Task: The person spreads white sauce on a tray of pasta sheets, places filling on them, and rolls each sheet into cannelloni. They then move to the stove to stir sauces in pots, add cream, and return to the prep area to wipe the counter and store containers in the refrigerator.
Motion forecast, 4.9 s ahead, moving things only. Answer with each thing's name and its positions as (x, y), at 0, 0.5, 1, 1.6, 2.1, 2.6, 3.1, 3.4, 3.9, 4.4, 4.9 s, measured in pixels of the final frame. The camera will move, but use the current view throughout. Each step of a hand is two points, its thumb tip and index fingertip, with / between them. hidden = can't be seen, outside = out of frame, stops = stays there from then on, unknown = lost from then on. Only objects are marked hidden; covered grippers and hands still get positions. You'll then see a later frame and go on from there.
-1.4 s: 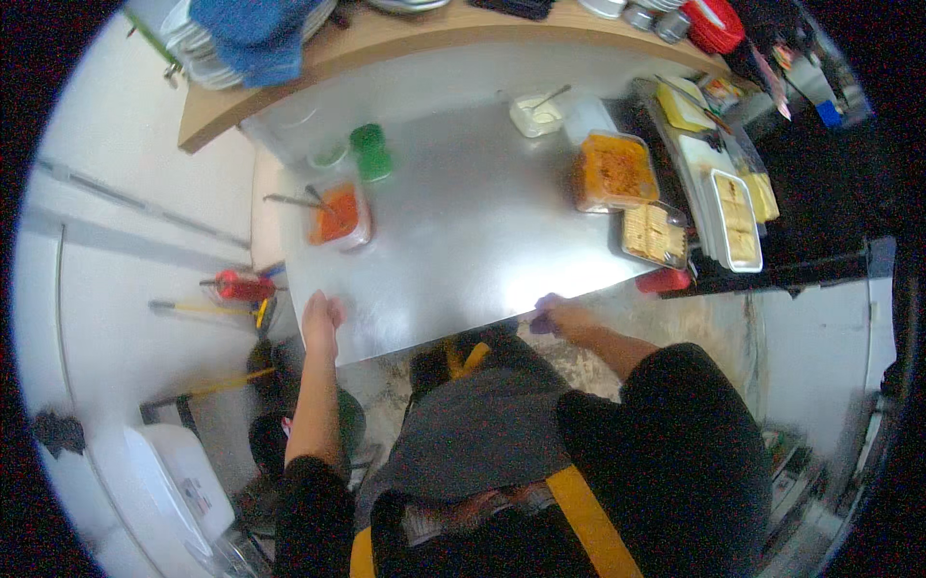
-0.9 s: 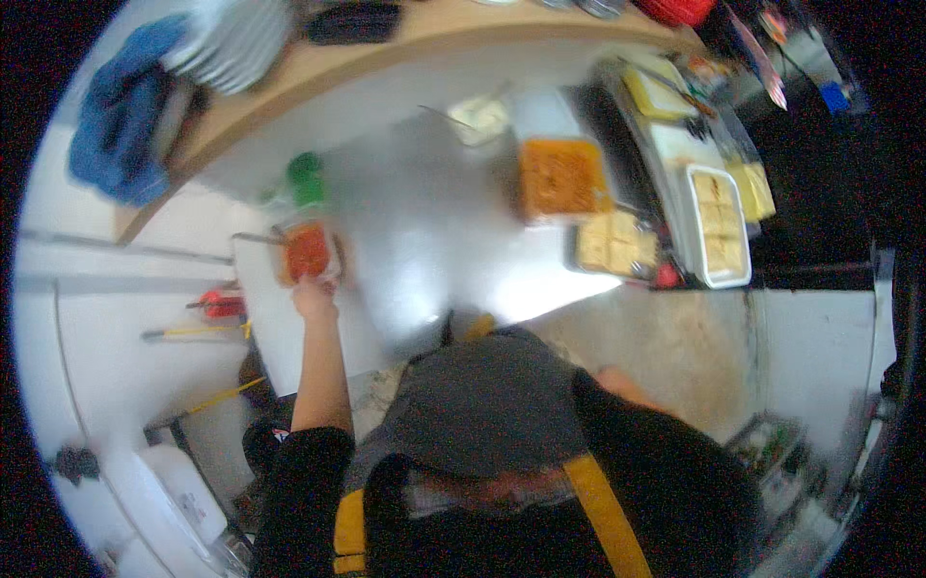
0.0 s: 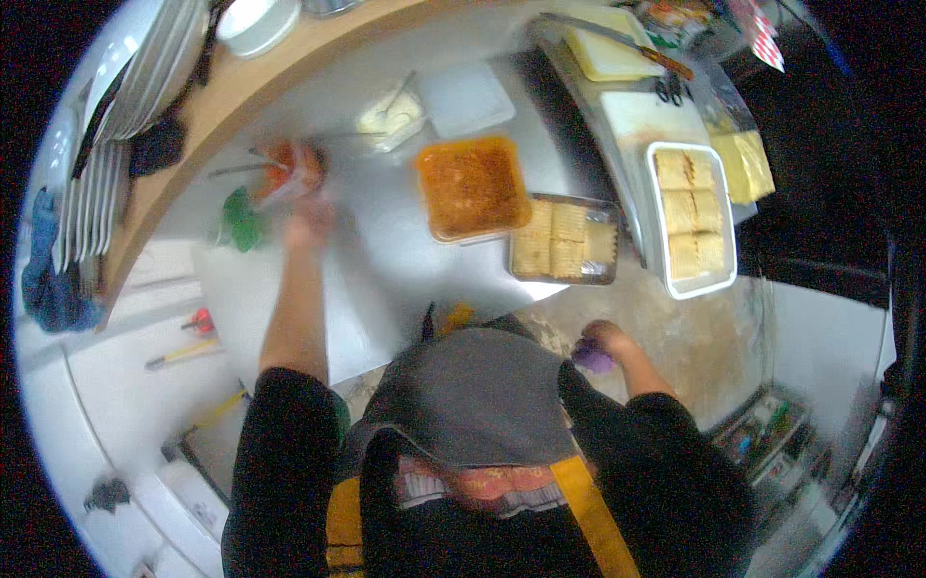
purple cloth: (590, 354) (404, 285) (308, 274) stops
square tub of orange meat filling: (473, 188) (473, 188) (473, 188) (473, 188) (473, 188) (473, 188) (384, 280) (398, 290) (451, 379) (638, 414) (716, 333)
square translucent white lid: (466, 100) (466, 100) (464, 99) (504, 92) (458, 187) (446, 184) (391, 265) (404, 278) (457, 366) (650, 377) (712, 324)
left hand: (303, 201)/(311, 195) (382, 283)/(404, 275) (299, 301)/(305, 301) (371, 394)/(368, 385) (385, 245)/(363, 216) (458, 215)/(415, 161) (348, 268)/(299, 241) (372, 295)/(369, 287) (420, 359)/(426, 339) (632, 393)/(628, 375) (703, 334)/(697, 324)
right hand: (583, 333)/(582, 334) (429, 326)/(407, 291) (500, 123)/(491, 112) (528, 98)/(532, 91) (487, 239)/(473, 201) (459, 196)/(471, 145) (408, 237)/(423, 194) (413, 267)/(440, 262) (486, 381)/(474, 364) (702, 440)/(696, 428) (705, 417)/(703, 415)

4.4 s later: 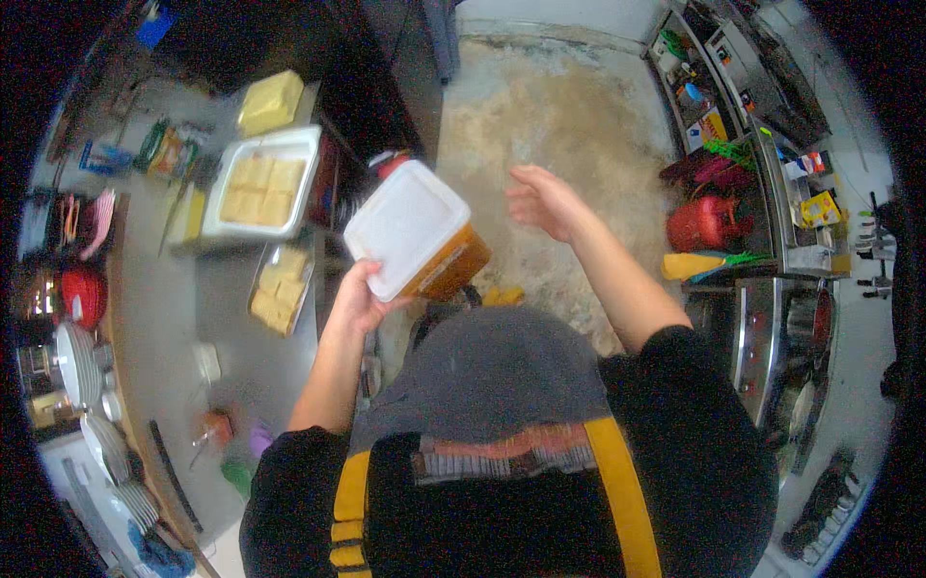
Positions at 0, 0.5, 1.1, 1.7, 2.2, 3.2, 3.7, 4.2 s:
square tub of orange meat filling: (434, 253) (440, 126) (438, 74) (438, 51) outside outside outside outside
square translucent white lid: (407, 228) (440, 124) (437, 75) (437, 50) outside outside outside outside
gray upper refrigerator door: (444, 29) (444, 29) (444, 29) outside hidden outside outside outside
left hand: (377, 261)/(393, 253) (421, 147)/(423, 149) (435, 86)/(432, 93) (445, 54)/(444, 65) outside/(435, 3) outside outside outside
right hand: (519, 171)/(513, 174) (578, 149)/(580, 151) (590, 98)/(594, 93) outside outside outside outside outside

